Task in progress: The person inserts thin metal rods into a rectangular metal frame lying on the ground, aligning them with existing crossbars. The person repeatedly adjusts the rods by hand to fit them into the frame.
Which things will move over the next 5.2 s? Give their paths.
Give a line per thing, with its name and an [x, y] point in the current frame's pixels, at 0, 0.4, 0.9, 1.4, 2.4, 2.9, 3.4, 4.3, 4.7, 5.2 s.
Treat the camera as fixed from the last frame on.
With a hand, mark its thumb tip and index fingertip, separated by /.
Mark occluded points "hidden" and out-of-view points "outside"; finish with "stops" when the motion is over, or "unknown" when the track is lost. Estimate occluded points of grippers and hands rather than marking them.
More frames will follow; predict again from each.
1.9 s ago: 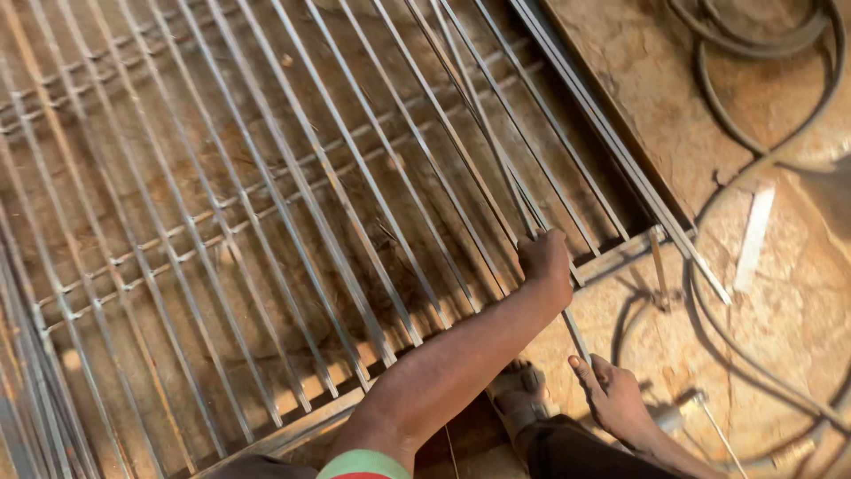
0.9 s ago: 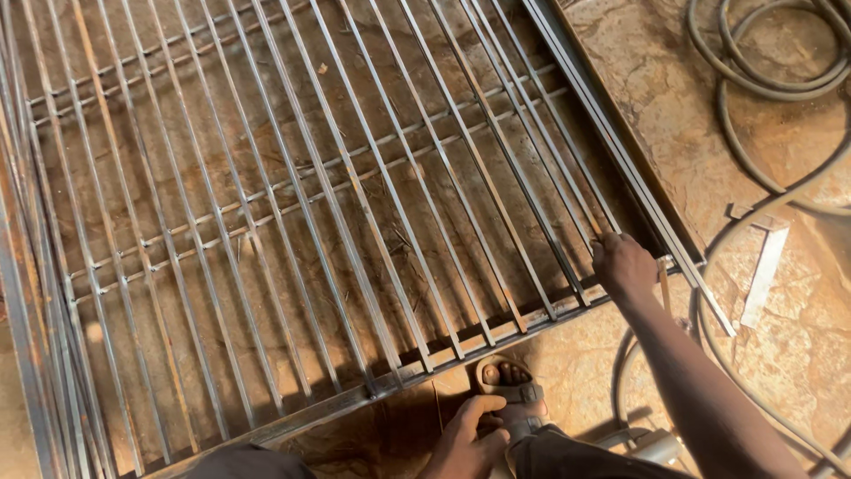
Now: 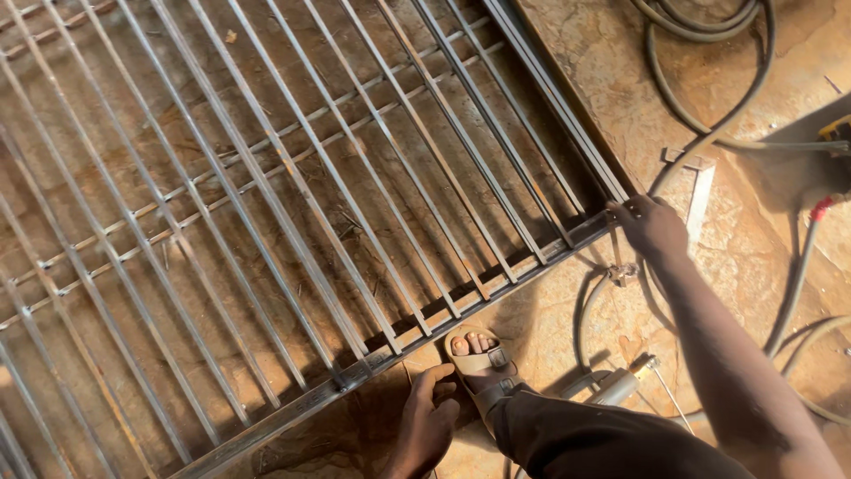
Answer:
thin steel rod: [558, 106] [555, 105] [547, 105] [580, 146] [285, 150] [201, 223] [155, 234] [161, 248] [181, 230] [173, 219]
thin steel rod: [569, 106] [569, 106] [569, 106] [569, 106] [569, 106] [569, 106] [569, 106] [569, 106] [548, 85] [546, 68]
left hand: [451, 404]/[452, 369] [448, 395]/[448, 365] [443, 391]/[444, 360] [470, 286]/[445, 257] [340, 99]/[326, 102] [316, 309]/[356, 312] [328, 354]/[312, 358] [295, 351]/[291, 360] [298, 351]/[291, 369] [309, 368]/[304, 383]
right hand: [616, 210]/[629, 212] [638, 224]/[636, 207] [642, 217]/[632, 196] [636, 207]/[629, 214] [391, 230]/[403, 248] [335, 255]/[339, 293] [339, 303]/[336, 297] [469, 235]/[470, 229] [581, 153]/[599, 139] [605, 155]/[612, 146]

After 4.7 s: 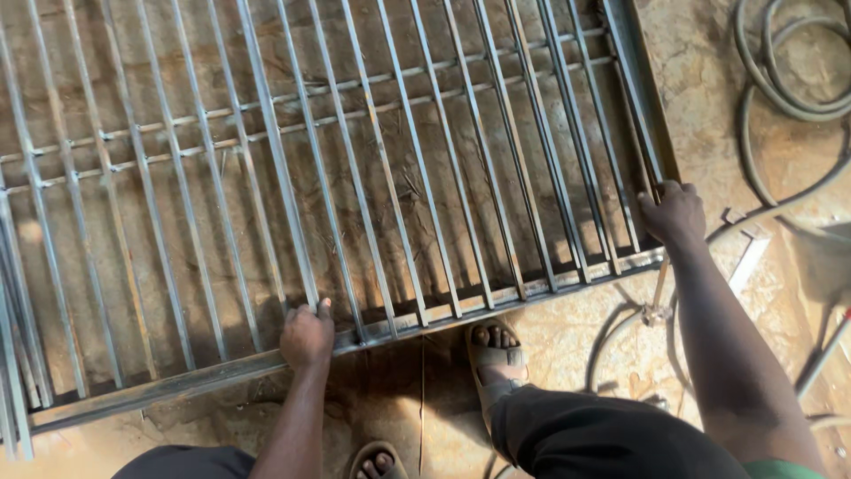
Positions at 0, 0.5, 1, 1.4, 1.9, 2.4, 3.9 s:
thin steel rod: [279, 153] [275, 143] [275, 131] [279, 115] [273, 126] [283, 201] [264, 130]
thin steel rod: [638, 120] [634, 106] [609, 120] [616, 123] [626, 99] [638, 185] [604, 107]
left hand: [325, 303]/[312, 319] [329, 323]/[319, 335] [321, 303]/[317, 326] [317, 298]/[309, 297] [312, 308]/[310, 308] [301, 317]/[299, 320] [310, 314]/[306, 314]
right hand: [640, 194]/[660, 186] [658, 204]/[666, 198] [637, 185]/[621, 200] [630, 202]/[615, 226] [629, 164]/[632, 188] [618, 172]/[642, 170] [621, 180]/[632, 183]

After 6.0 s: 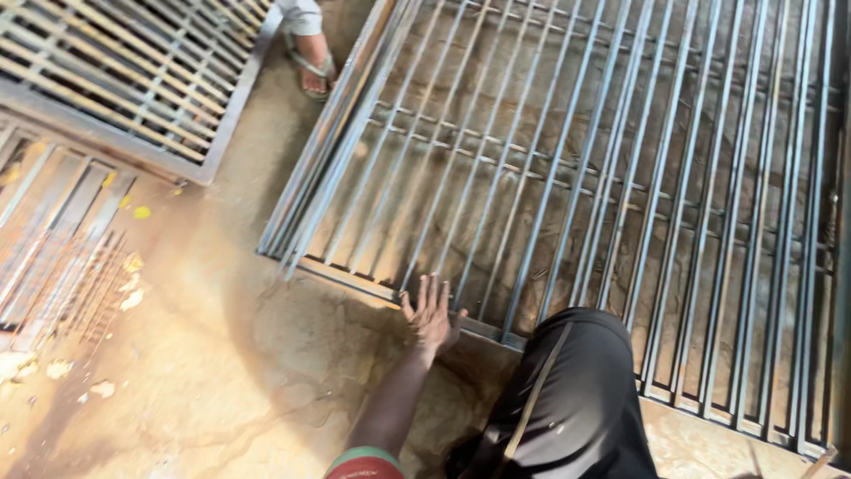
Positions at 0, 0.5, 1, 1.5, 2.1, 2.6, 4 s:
thin steel rod: hidden hidden hidden [354, 147] [312, 135] [351, 132] [559, 216]
left hand: [463, 311]/[444, 281] [401, 304]/[401, 294] [361, 435]/[370, 434] [255, 453]/[241, 456] [327, 188]/[314, 174] [337, 158]/[325, 155] [536, 212]/[536, 236]
right hand: [669, 449]/[661, 444] [737, 363]/[728, 356] [465, 259]/[454, 254] [467, 363]/[460, 346] [472, 384]/[463, 367] [391, 346]/[390, 339] [507, 283]/[498, 290]

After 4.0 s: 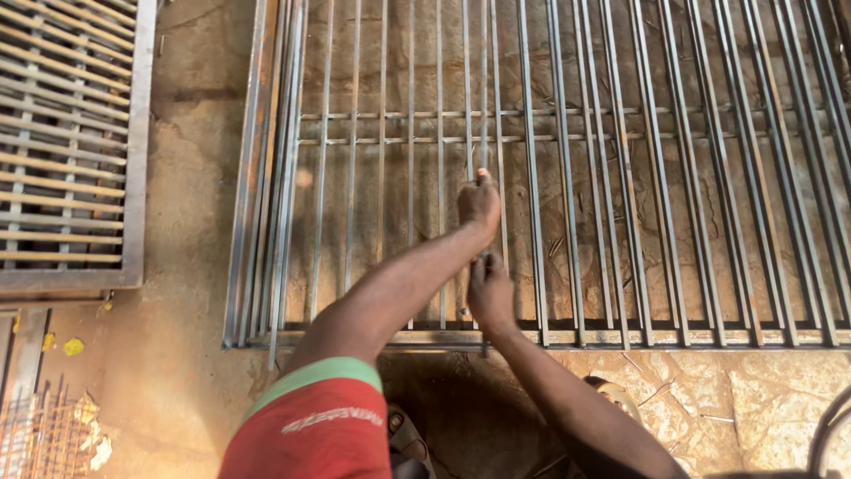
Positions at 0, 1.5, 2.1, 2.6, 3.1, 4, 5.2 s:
thin steel rod: [484, 173] [498, 253] [493, 195] stops
thin steel rod: [286, 184] [275, 272] [293, 218] [377, 201] [421, 200] [483, 177] [453, 250]
thin steel rod: hidden hidden hidden hidden hidden [300, 164] [271, 261]
left hand: [480, 173]/[491, 198] [295, 215]/[273, 200] [301, 217]/[291, 214] [403, 177]/[406, 205] [437, 203]/[444, 221] [305, 202]/[299, 193] [272, 221]/[239, 220]
right hand: [477, 261]/[472, 272] [505, 267]/[513, 274] [468, 260]/[484, 245] [389, 306]/[392, 304] [441, 370]/[440, 365] [474, 261]/[473, 275] [463, 268]/[478, 282]

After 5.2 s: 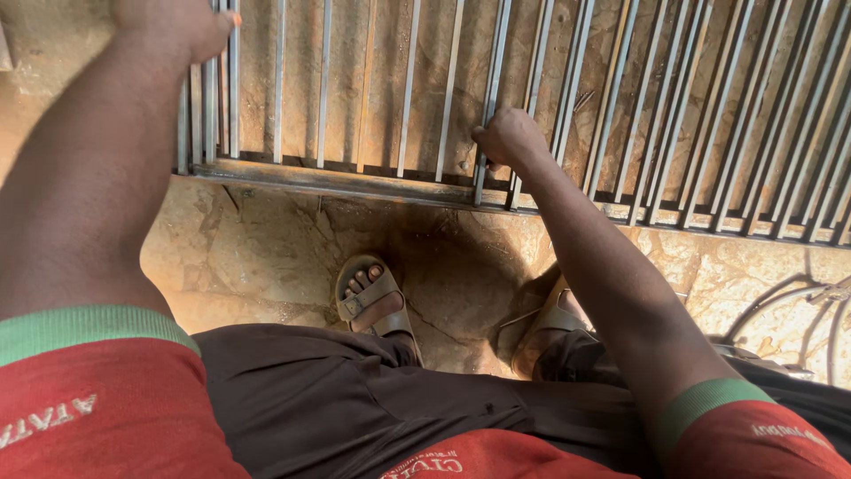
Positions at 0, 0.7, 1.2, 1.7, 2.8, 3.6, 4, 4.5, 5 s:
thin steel rod: [492, 101] [526, 19] [579, 6] stops
thin steel rod: [234, 77] outside outside outside [528, 14] [484, 33] [445, 98] [448, 99] [443, 86]
left hand: [232, 14]/[181, 4] [259, 56]/[240, 46] [455, 37]/[450, 37] [522, 69]/[513, 51] [503, 89]/[475, 101] [482, 95]/[455, 95] [345, 15]/[328, 5] [236, 41]/[211, 23] [214, 19]/outside
right hand: [478, 129]/[490, 149] [466, 119]/[480, 110] [460, 102]/[442, 126] [502, 133]/[486, 154] [470, 140]/[475, 178] [440, 150]/[458, 167] [426, 143]/[451, 161] [436, 150]/[461, 168] [437, 151]/[458, 162]

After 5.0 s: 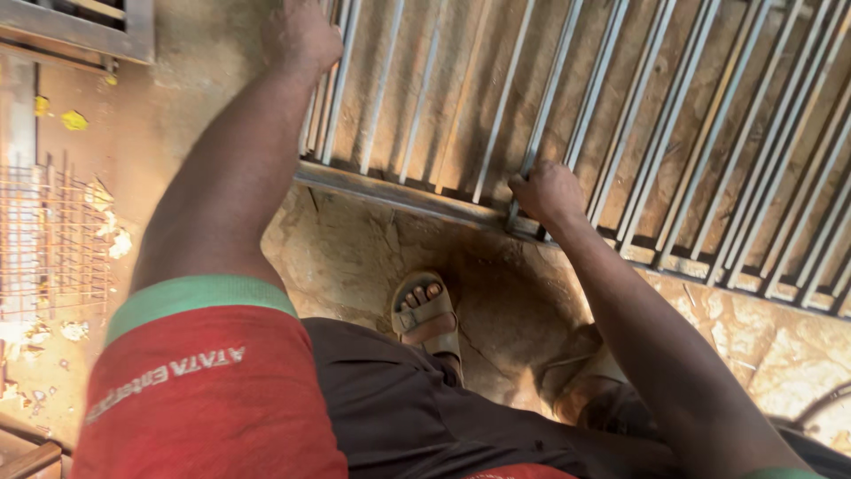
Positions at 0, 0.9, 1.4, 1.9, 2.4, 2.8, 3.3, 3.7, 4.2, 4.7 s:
thin steel rod: [545, 113] [740, 56] stops
rust-tinged steel rod: [326, 80] [394, 28] [553, 23] [596, 42] [560, 60] [534, 78] [505, 133] [503, 124] [527, 85] [539, 63]
left hand: [329, 34]/[307, 4] [420, 1]/[411, 26] [574, 31]/[555, 71] [602, 65]/[581, 90] [559, 95]/[543, 79] [533, 93]/[524, 79] [517, 85]/[513, 73] [513, 77]/[507, 72] [422, 44]/[419, 28] [367, 74]/[342, 46]
right hand: [512, 177]/[532, 190] [439, 154]/[440, 168] [561, 126]/[527, 149] [565, 147]/[544, 161] [533, 142]/[523, 166] [493, 177]/[509, 180] [476, 168]/[509, 187] [484, 168]/[503, 186] [492, 181]/[514, 186] [499, 179]/[511, 181]

